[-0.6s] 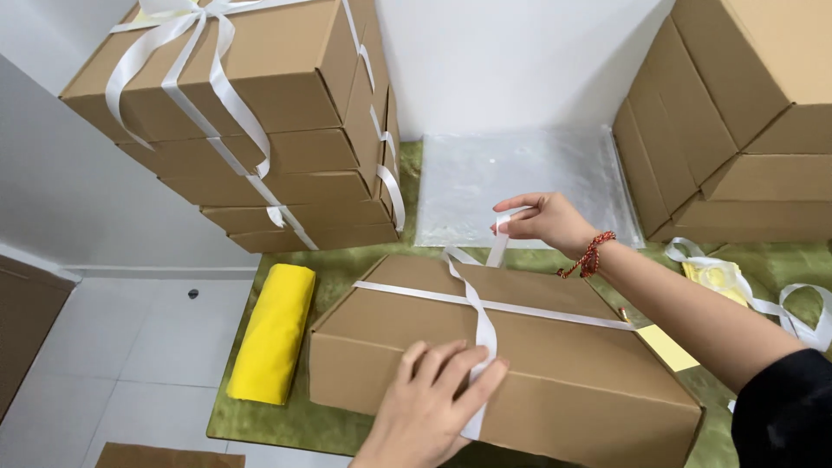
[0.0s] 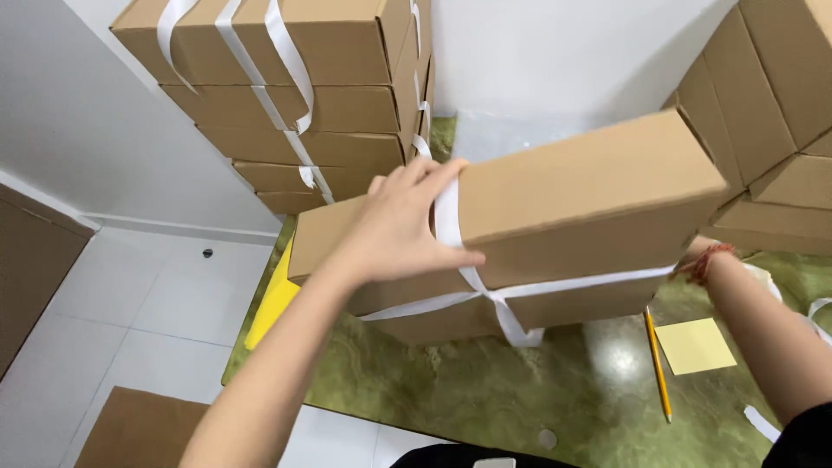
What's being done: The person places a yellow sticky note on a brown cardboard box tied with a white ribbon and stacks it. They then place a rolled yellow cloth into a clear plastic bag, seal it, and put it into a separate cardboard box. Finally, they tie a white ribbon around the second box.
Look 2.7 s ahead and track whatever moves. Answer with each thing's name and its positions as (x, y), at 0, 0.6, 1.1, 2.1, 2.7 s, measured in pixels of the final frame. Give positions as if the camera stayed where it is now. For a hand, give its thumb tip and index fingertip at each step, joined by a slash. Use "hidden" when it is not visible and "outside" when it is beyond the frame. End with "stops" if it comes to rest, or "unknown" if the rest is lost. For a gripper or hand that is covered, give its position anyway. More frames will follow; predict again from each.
brown cardboard box: (507, 247) (492, 198) (523, 192) (564, 326) (519, 336)
white ribbon: (487, 294) (500, 222) (505, 214) (440, 319) (497, 299)
left hand: (481, 269)/(469, 172) (500, 159)/(472, 93) (502, 137)/(494, 100) (466, 387)/(531, 251) (503, 378)/(512, 374)
right hand: (595, 231)/(587, 225) (522, 268)/(521, 250) (516, 328)/(508, 350) (517, 275)/(498, 269) (508, 258)/(492, 252)

